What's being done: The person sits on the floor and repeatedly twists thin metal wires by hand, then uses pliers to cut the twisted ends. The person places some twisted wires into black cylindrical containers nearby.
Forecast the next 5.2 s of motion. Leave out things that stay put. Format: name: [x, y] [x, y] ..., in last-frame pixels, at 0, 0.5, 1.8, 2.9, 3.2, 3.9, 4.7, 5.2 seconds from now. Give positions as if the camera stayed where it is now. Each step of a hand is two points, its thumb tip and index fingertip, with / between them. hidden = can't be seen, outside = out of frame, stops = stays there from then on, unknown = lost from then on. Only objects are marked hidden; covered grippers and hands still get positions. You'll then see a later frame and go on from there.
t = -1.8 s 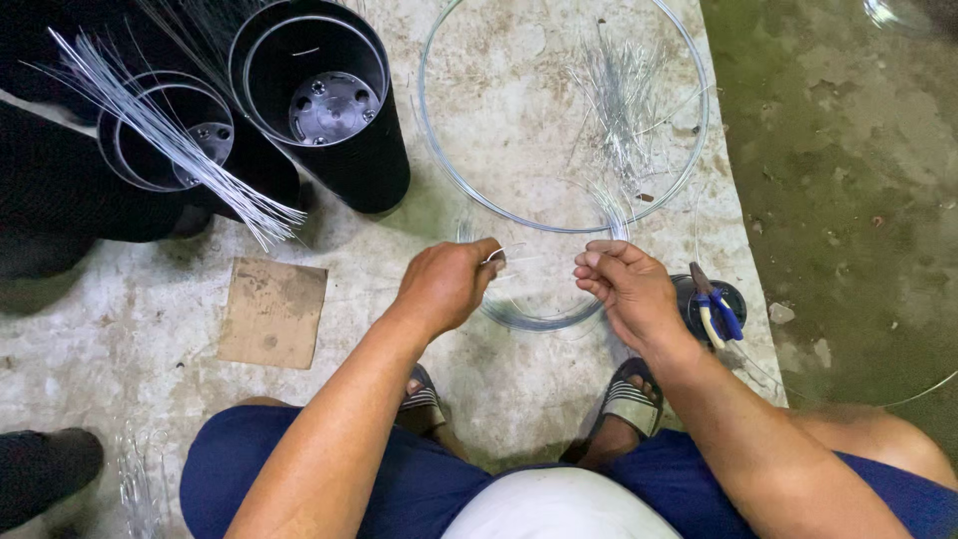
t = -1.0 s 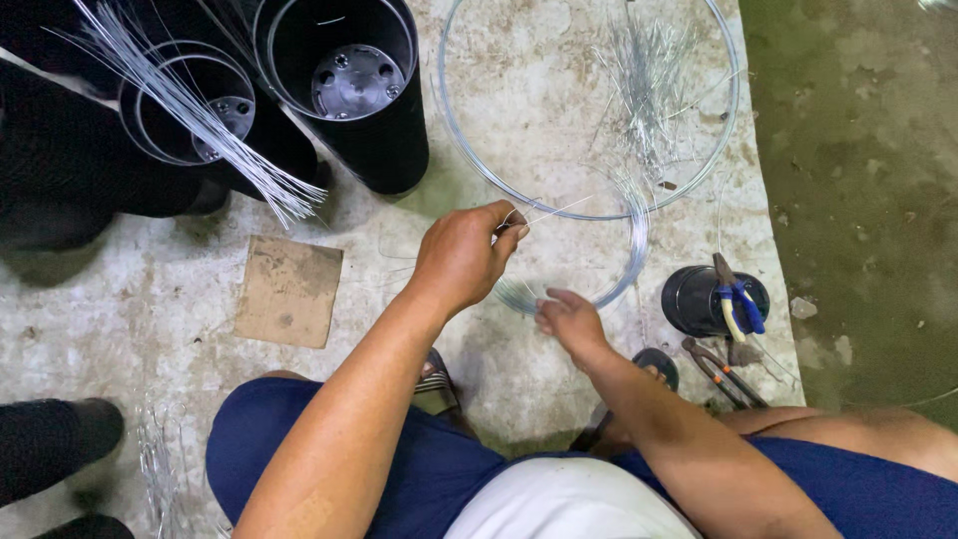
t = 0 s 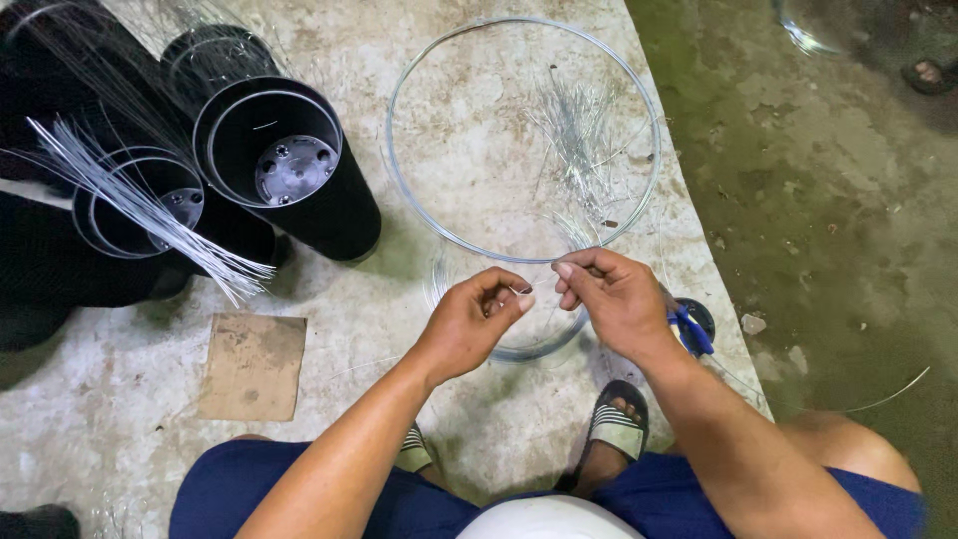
few thin wires twisted together: [531, 287] [516, 281] [540, 288] [541, 298] [541, 295] [541, 300] [529, 310] [555, 333]
left hand: [530, 304]/[529, 296] [510, 277]/[513, 278] [533, 303]/[533, 287] [529, 307]/[535, 294] [528, 308]/[534, 295] [534, 308]/[537, 299] [523, 305]/[525, 302] [545, 345]/[548, 338]
right hand: [563, 270]/[555, 268] [535, 312]/[517, 319] [553, 286]/[548, 290] [569, 293]/[568, 291] [570, 293]/[568, 290] [573, 294]/[570, 291] [543, 323]/[541, 313] [564, 321]/[565, 315]

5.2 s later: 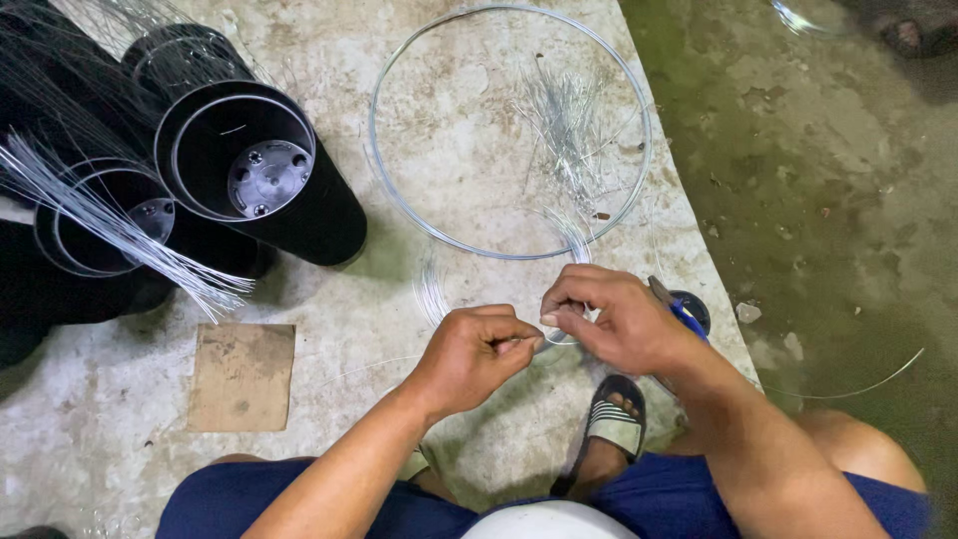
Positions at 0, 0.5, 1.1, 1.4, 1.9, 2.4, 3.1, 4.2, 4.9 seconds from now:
few thin wires twisted together: [545, 334] [522, 313] [538, 326] [537, 332] [524, 308] [527, 318] [532, 333] stops
left hand: [535, 347]/[538, 339] [512, 313]/[517, 307] [526, 340]/[530, 333] [527, 343]/[531, 335] [512, 317]/[514, 306] [517, 334]/[520, 321] [523, 342]/[526, 331] stops
right hand: [555, 321]/[555, 315] [531, 328]/[528, 322] [549, 319]/[553, 314] [541, 324]/[538, 329] [538, 317]/[530, 317] [540, 322]/[541, 317] [541, 341]/[535, 348] [550, 340]/[546, 324] [561, 329]/[551, 325]

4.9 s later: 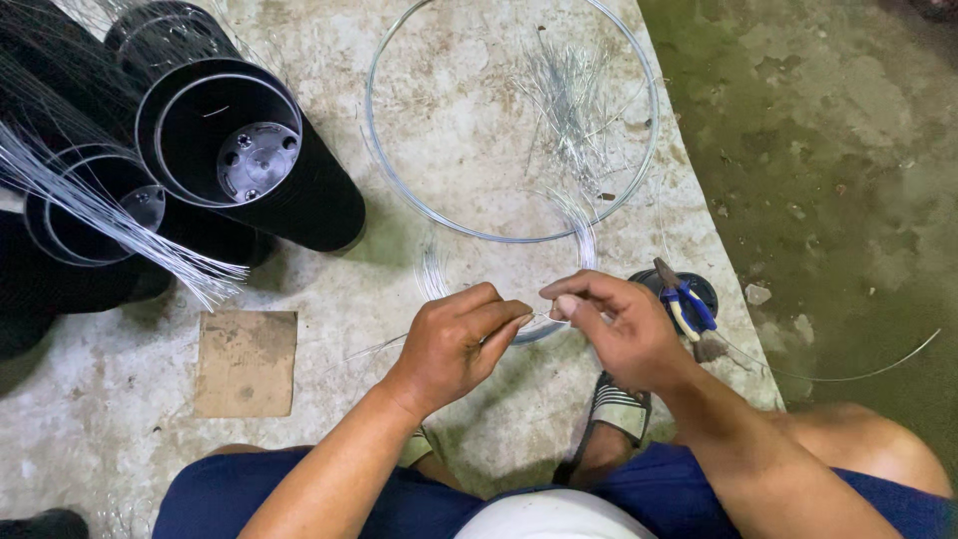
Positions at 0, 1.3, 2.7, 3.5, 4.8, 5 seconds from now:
blue and cream handled pliers: [681, 296] [681, 296] [672, 286] [650, 270] [554, 320] [554, 322]
few thin wires twisted together: [540, 317] [551, 333] [543, 280] [522, 266] stops
left hand: [519, 325]/[527, 312] [535, 363]/[548, 339] [537, 314]/[536, 320] [510, 295]/[511, 281] [501, 300]/[500, 293] [501, 300]/[499, 291]
right hand: [564, 313]/[554, 308] [559, 351]/[559, 355] [640, 273]/[663, 260] [639, 277]/[654, 263] [548, 342]/[551, 322] [547, 342]/[547, 322]

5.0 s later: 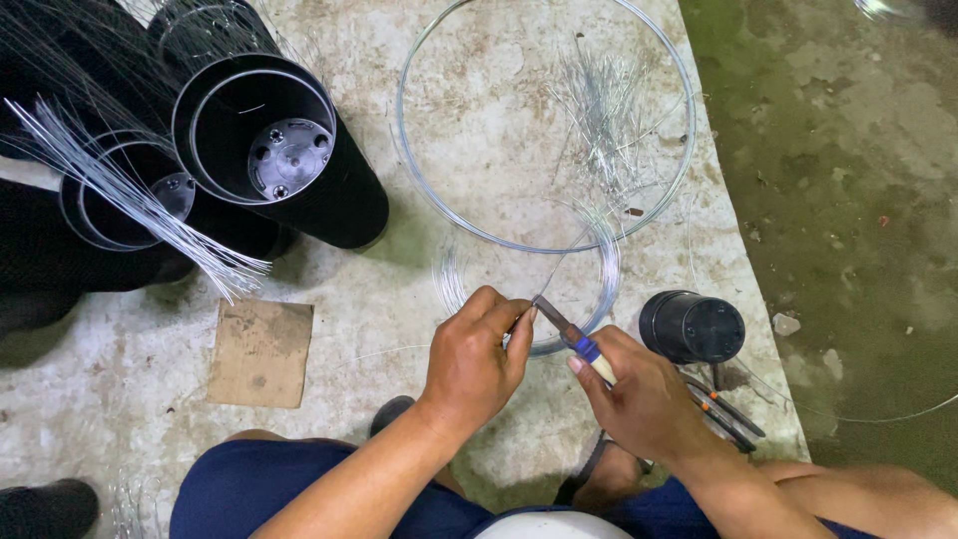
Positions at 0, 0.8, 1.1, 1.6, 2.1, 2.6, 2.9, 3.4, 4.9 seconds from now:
few thin wires twisted together: [548, 283] [549, 285] [566, 279] [584, 272] [600, 265] [607, 262] [613, 261] [581, 256] [573, 259]
left hand: [530, 318]/[529, 308] [532, 311]/[534, 312] [535, 314]/[541, 319] [531, 315]/[547, 326] [529, 315]/[543, 332] [528, 315]/[536, 336] [533, 318]/[526, 346] [538, 322]/[530, 302] [533, 318]/[532, 311]

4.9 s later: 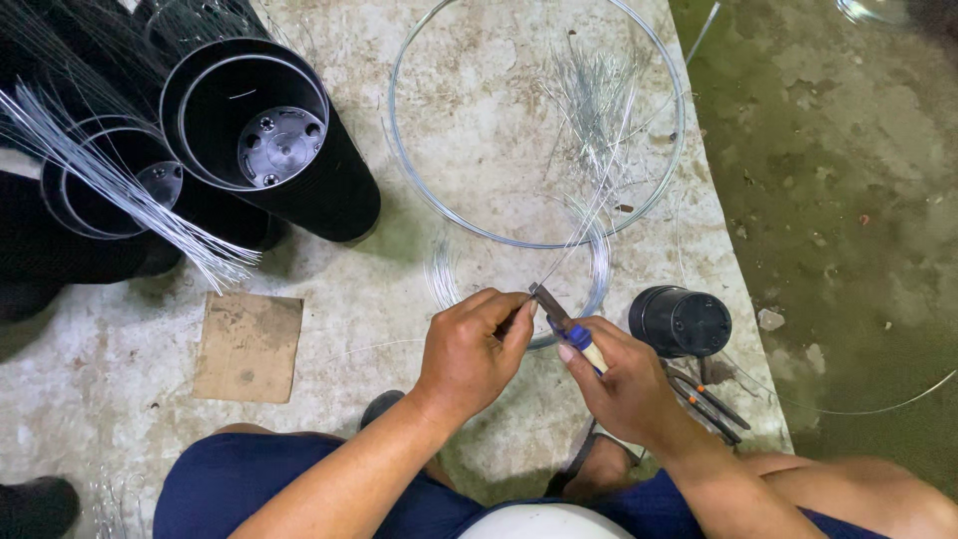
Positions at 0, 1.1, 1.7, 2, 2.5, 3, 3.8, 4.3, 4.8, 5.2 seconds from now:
blue and cream handled pliers: [576, 335] [697, 304] [698, 312] stops
few thin wires twisted together: [569, 252] [554, 267] [535, 279] [539, 287] [530, 307] [524, 300] [490, 300] [487, 304] [463, 292] [476, 299]
left hand: [530, 310]/[528, 303] [536, 314]/[541, 313] [532, 312]/[541, 309] [537, 319]/[548, 313] [536, 303]/[545, 305] [514, 280]/[534, 285] [434, 213]/[453, 216] [428, 205]/[444, 204] [398, 198]/[416, 200] [438, 215]/[450, 217]
right hand: [563, 351]/[565, 328] [681, 310]/[709, 312] [572, 309]/[555, 318] [557, 319]/[552, 334] [565, 337]/[565, 347] [576, 326]/[573, 337] [579, 378]/[581, 401] [570, 384]/[577, 404] [559, 379]/[558, 369] [525, 384]/[519, 366]

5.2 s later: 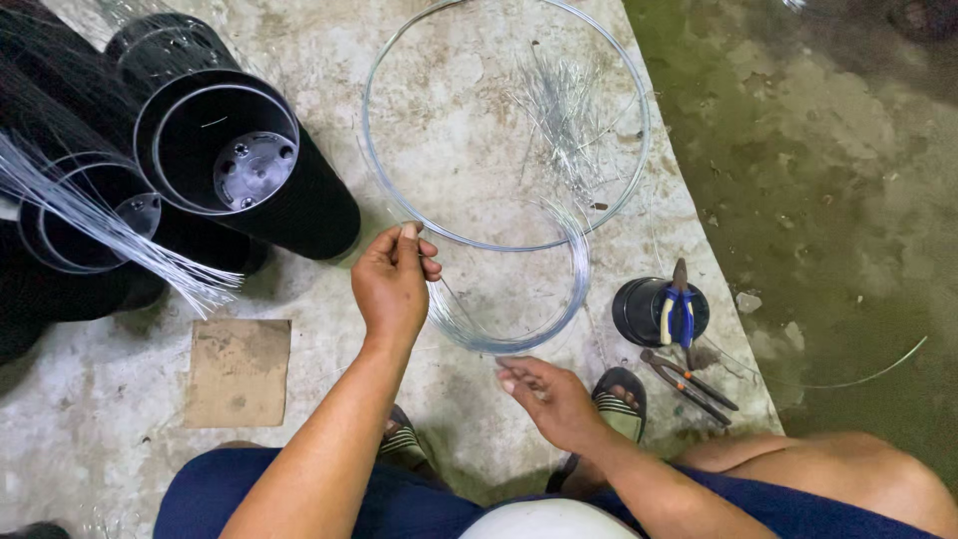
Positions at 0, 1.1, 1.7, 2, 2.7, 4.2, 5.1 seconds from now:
few thin wires twisted together: [457, 307] [433, 286] [429, 292] [429, 294] [457, 312] [408, 241] [476, 281]
left hand: [411, 228]/[424, 229] [456, 264]/[424, 230] [454, 278]/[422, 238] [458, 281]/[428, 240] [471, 314]/[448, 323] [397, 247]/[409, 230] [456, 254]/[471, 241]
right hand: [512, 387]/[505, 370] [609, 224]/[601, 224] [556, 356]/[553, 352] [556, 375]/[552, 371] [575, 408]/[574, 402] [605, 289]/[618, 249] [514, 362]/[496, 359]

